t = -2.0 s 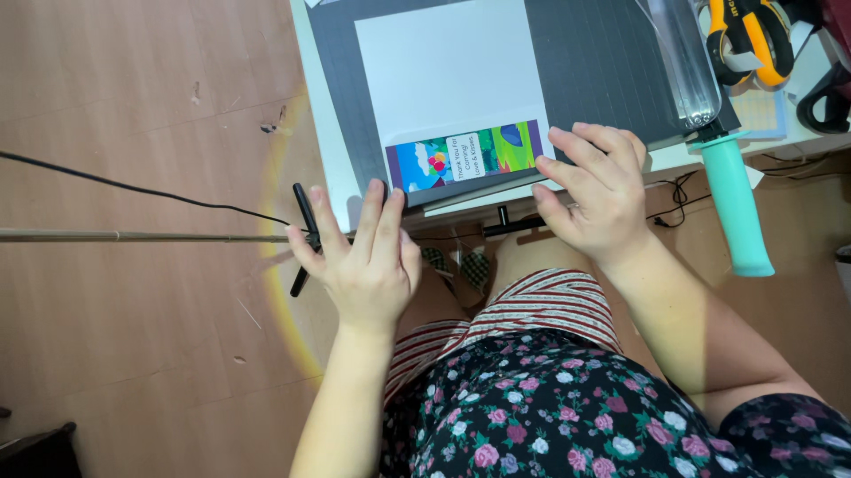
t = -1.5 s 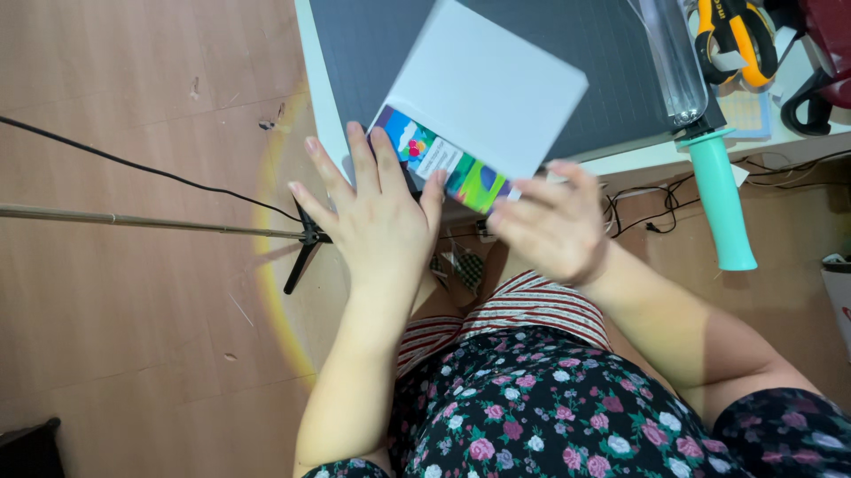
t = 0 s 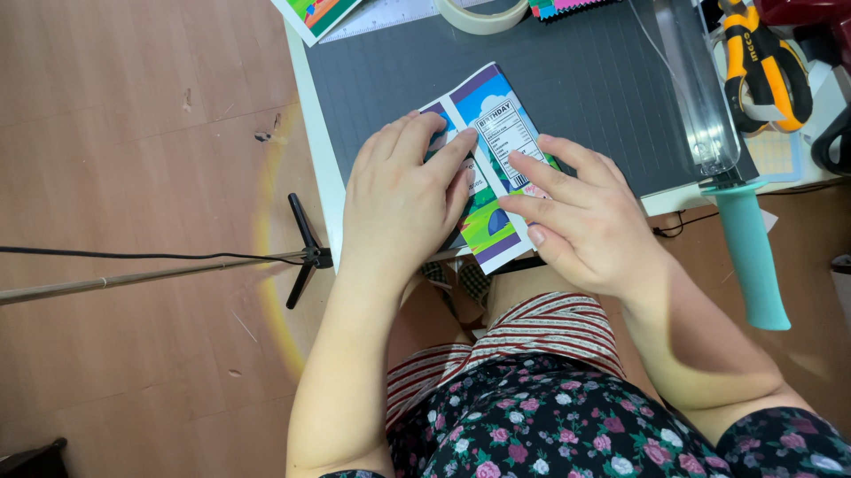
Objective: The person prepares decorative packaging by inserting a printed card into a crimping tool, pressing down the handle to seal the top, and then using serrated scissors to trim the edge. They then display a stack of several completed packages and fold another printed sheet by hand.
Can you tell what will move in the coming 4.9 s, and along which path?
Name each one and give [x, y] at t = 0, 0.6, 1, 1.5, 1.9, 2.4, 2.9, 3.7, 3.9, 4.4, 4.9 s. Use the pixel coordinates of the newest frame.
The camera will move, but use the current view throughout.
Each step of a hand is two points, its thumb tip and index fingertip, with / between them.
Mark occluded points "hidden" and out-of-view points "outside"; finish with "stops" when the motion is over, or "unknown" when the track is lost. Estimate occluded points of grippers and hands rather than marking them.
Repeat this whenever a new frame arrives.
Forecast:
colorful printed paper wrapper sheet: [481, 170] [490, 165] [496, 161] [487, 167] stops
left hand: [467, 166]/[468, 135] [459, 169]/[458, 106] [459, 168]/[457, 124] [463, 164]/[467, 130] [469, 165]/[472, 138] [468, 165]/[469, 140] [469, 163]/[468, 142] [469, 169]/[463, 141] [469, 169]/[463, 142] [470, 169]/[464, 144] [484, 174]/[464, 144]
right hand: [532, 224]/[506, 202] [533, 178]/[521, 137] [544, 170]/[533, 127] [521, 190]/[502, 146] [525, 189]/[496, 147] [531, 183]/[496, 148] [526, 188]/[496, 147] [523, 187]/[496, 144] [523, 187]/[497, 143] [525, 186]/[498, 147] [530, 183]/[498, 147]

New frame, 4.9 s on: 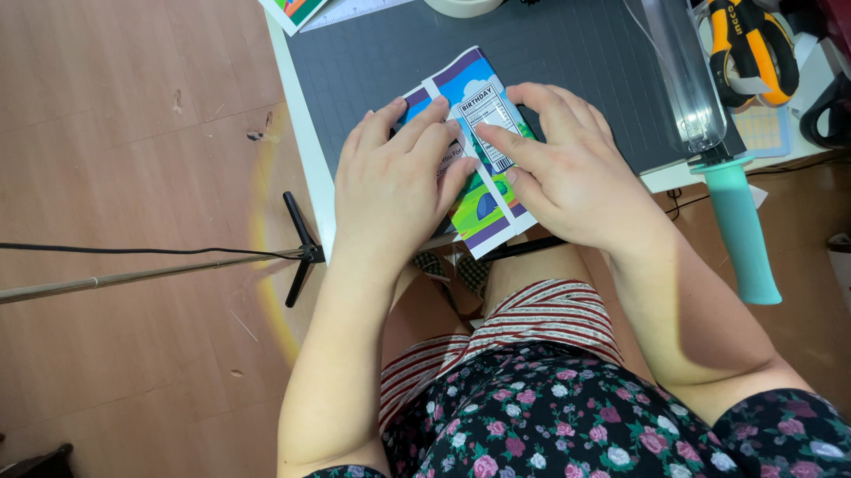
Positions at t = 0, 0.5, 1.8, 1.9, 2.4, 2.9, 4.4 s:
colorful printed paper wrapper sheet: [475, 153] [474, 152] [474, 149] [488, 155] [513, 174] [496, 149] [486, 104]
left hand: [470, 160]/[449, 131] [494, 169]/[451, 138] [520, 199]/[525, 183] [527, 213]/[535, 194] [435, 230]/[434, 192] [419, 216]/[410, 172] [423, 184]/[447, 152]
right hand: [517, 167]/[483, 132] [503, 122]/[486, 75] [563, 201]/[559, 184] [560, 217]/[560, 203] [622, 210]/[662, 157] [643, 185]/[674, 139] [546, 113]/[574, 106]

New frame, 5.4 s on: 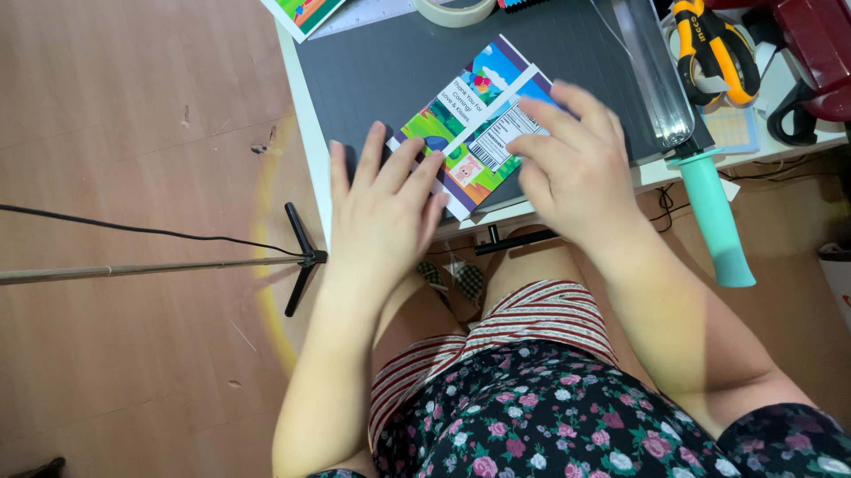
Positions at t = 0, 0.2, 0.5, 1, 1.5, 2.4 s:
colorful printed paper wrapper sheet: [479, 127] [500, 144] [498, 138] [498, 136] [499, 139] [515, 123]
left hand: [443, 191]/[436, 157] [466, 203]/[458, 169] [474, 204]/[475, 191] [483, 211]/[480, 196] [488, 207]/[482, 179] [466, 195]/[464, 149]
right hand: [513, 153]/[513, 149] [476, 239]/[495, 174] [513, 220]/[512, 179] [510, 224]/[502, 193] [506, 233]/[501, 193] [604, 172]/[592, 160]

